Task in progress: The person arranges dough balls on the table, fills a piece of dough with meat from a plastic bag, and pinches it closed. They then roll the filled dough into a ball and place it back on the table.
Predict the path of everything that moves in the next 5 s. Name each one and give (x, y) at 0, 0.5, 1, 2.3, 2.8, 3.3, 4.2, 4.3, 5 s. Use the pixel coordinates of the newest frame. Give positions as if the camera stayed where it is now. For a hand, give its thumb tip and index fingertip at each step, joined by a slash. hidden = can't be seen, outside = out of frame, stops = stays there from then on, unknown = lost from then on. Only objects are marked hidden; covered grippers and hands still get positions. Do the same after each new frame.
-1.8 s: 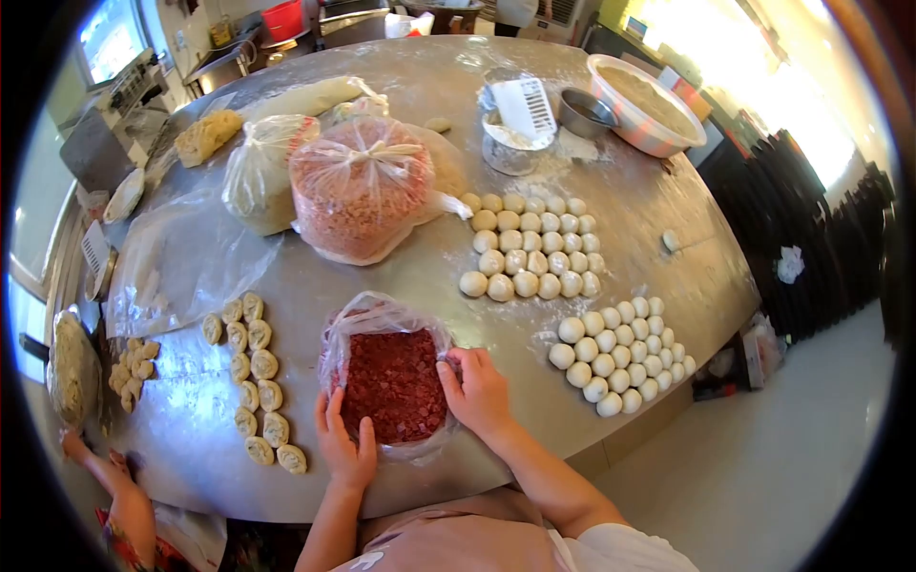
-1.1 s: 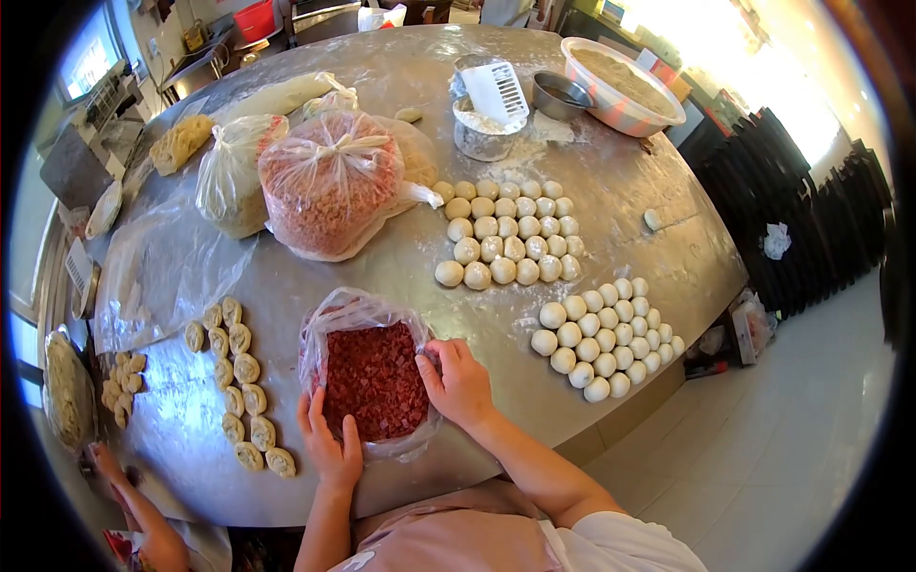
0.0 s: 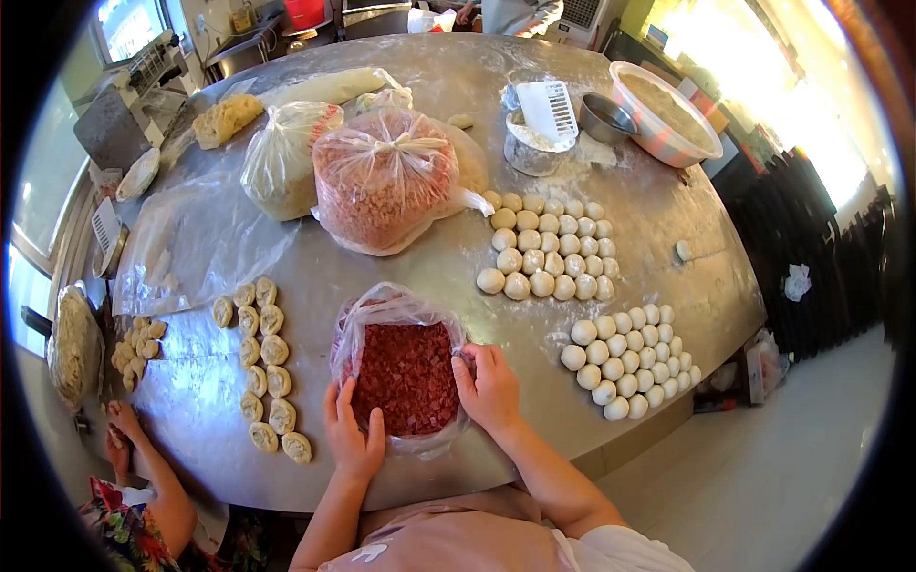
right hand: (456, 360)/(467, 353) (458, 361)/(467, 354) (458, 362)/(467, 355) (457, 363)/(467, 356) (456, 363)/(467, 355) (455, 362)/(467, 355) (458, 362)/(468, 355) (458, 360)/(468, 353) (550, 339)/(566, 302)

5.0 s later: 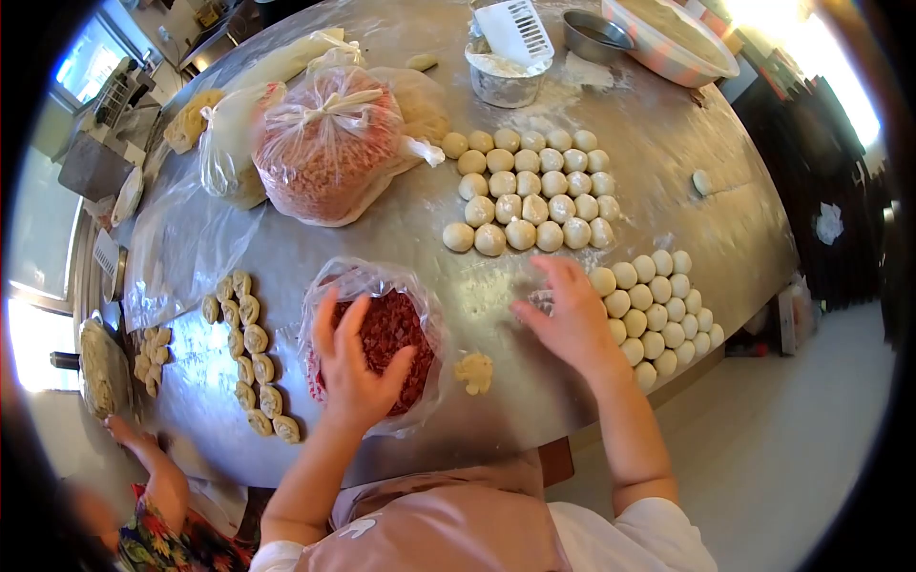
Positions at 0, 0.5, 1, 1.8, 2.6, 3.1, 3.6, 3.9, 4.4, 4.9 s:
bunch of dough balls: (497, 213) (497, 213) (504, 207) (490, 216) (476, 223) (493, 226) (488, 226) (483, 222) (485, 220) (605, 160)
left hand: (400, 349)/(360, 300) (490, 272)/(482, 182) (512, 238)/(484, 168) (510, 248)/(466, 197) (485, 265)/(472, 192) (485, 275)/(472, 191) (475, 280)/(467, 187) (467, 275)/(467, 183) (485, 256)/(481, 190) (592, 190)/(592, 134)
right hand: (519, 308)/(536, 262) (547, 258)/(529, 180) (505, 182)/(519, 173) (490, 212)/(494, 184) (476, 214)/(494, 191) (542, 252)/(530, 204) (510, 287)/(518, 200) (500, 282)/(510, 185) (496, 265)/(493, 188) (617, 204)/(604, 135)

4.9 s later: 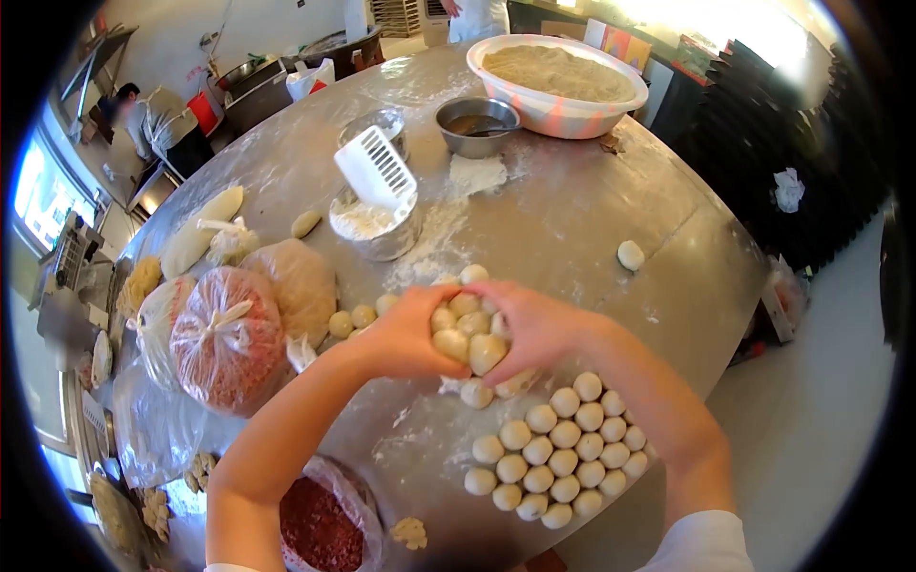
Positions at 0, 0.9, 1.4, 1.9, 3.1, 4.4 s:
bunch of dough balls: (469, 332) (538, 223) stops
bunch of dough balls: (494, 386) (494, 386) (492, 359) (486, 362) (563, 268) (564, 274)
bunch of dough balls: (386, 307) (386, 307) (386, 307) (386, 307) (386, 307) (405, 322)
left hand: (460, 373)/(458, 293) (447, 299)/(433, 237) (472, 421)/(454, 336) (469, 427)/(450, 339) (551, 361)/(552, 290) (403, 365)/(369, 330)
right hand: (491, 381)/(469, 293) (550, 282)/(563, 210) (500, 406)/(487, 318) (480, 421)/(475, 330) (578, 317)/(580, 251) (447, 342)/(444, 275)

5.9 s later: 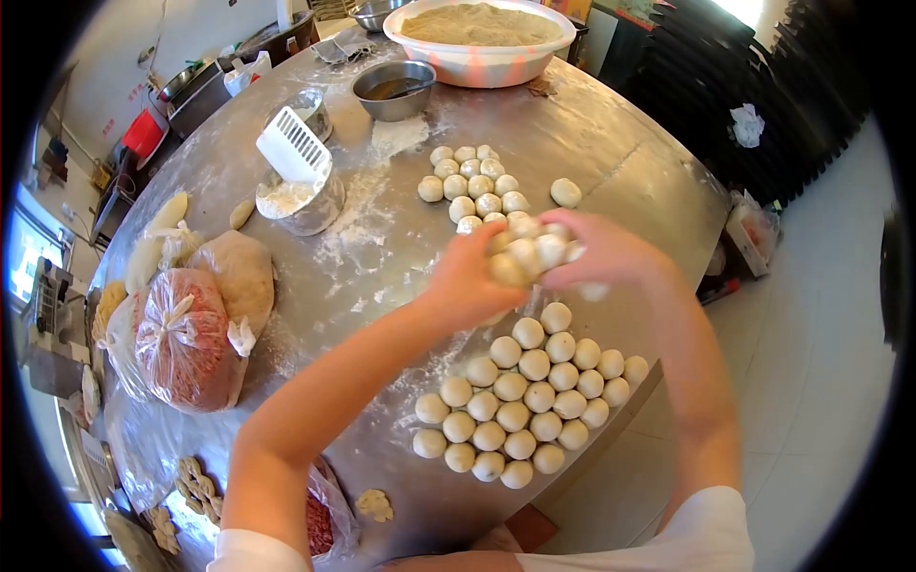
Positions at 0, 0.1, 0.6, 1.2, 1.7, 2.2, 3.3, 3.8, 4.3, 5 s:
bunch of dough balls: (532, 252) (588, 233) (586, 247) (595, 247) stops
left hand: (522, 295)/(498, 225) (577, 270)/(555, 199) (515, 360)/(515, 309) (293, 571)/(273, 556) outside/(289, 565) (318, 566)/(294, 555) unknown
right hand: (549, 287)/(542, 229) (597, 267)/(595, 210) (611, 278)/(627, 221) (344, 471)/(329, 421) (365, 331)/(400, 290) (327, 387)/(314, 344) unknown

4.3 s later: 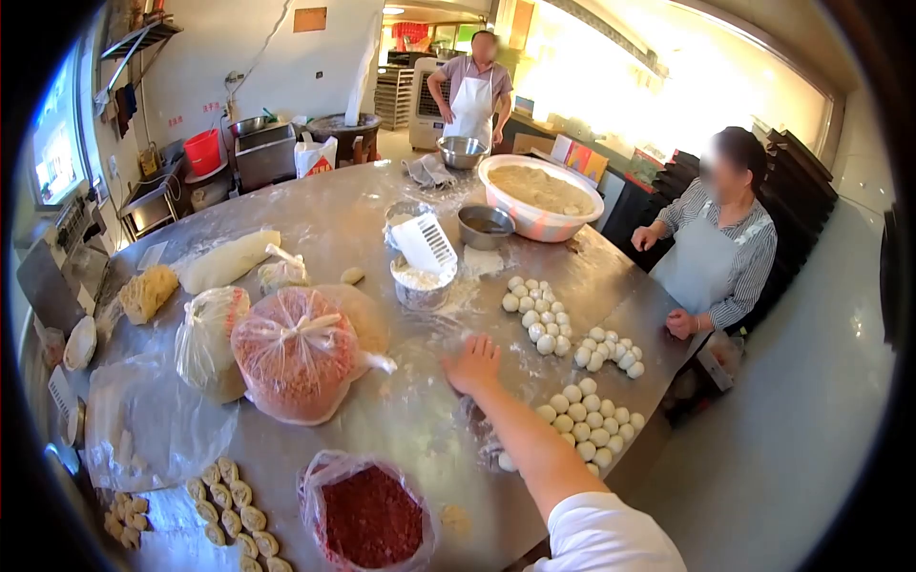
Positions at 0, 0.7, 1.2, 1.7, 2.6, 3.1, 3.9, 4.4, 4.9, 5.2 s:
plastic bag of dark red filling: (369, 515) (369, 515) (369, 515) (369, 515) (366, 513) (360, 518) (350, 544) (299, 561) (303, 561) (320, 549)

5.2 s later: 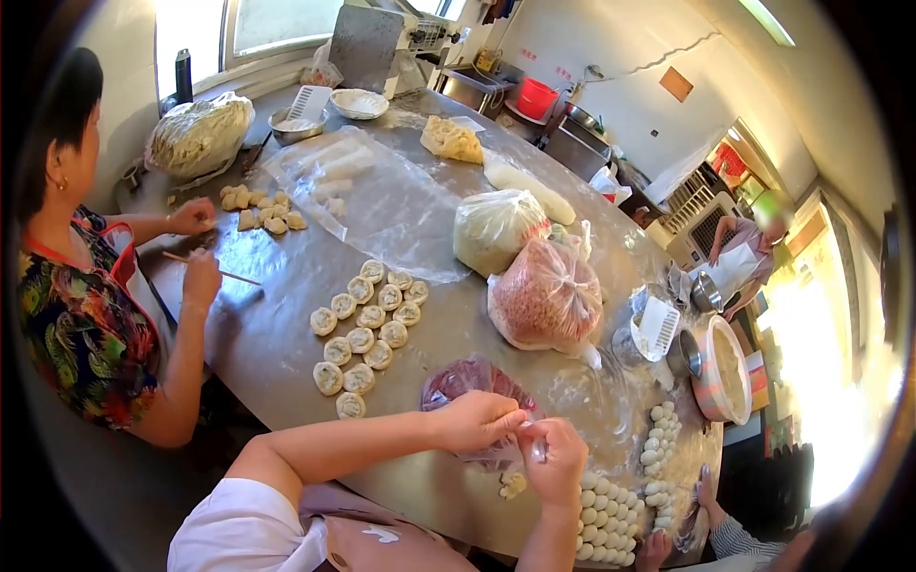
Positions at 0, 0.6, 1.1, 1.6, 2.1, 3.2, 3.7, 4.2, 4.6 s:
plastic bag of dark red filling: (477, 405) (476, 409) (483, 409) (492, 410) (501, 409) stops
left hand: (526, 421)/(511, 427) (504, 375)/(516, 396) (497, 372)/(501, 392) (491, 367)/(491, 388) (491, 359)/(495, 368) (504, 452)/(504, 447) (480, 386)/(481, 404) (466, 401)/(476, 417) (482, 416)/(486, 414)
right hand: (525, 433)/(532, 431) (514, 417)/(523, 409) (527, 426)/(536, 431) (522, 438)/(515, 441) (544, 415)/(539, 421) (522, 411)/(516, 413) (481, 431)/(485, 417) (481, 428)/(478, 417) (479, 437)/(480, 432)

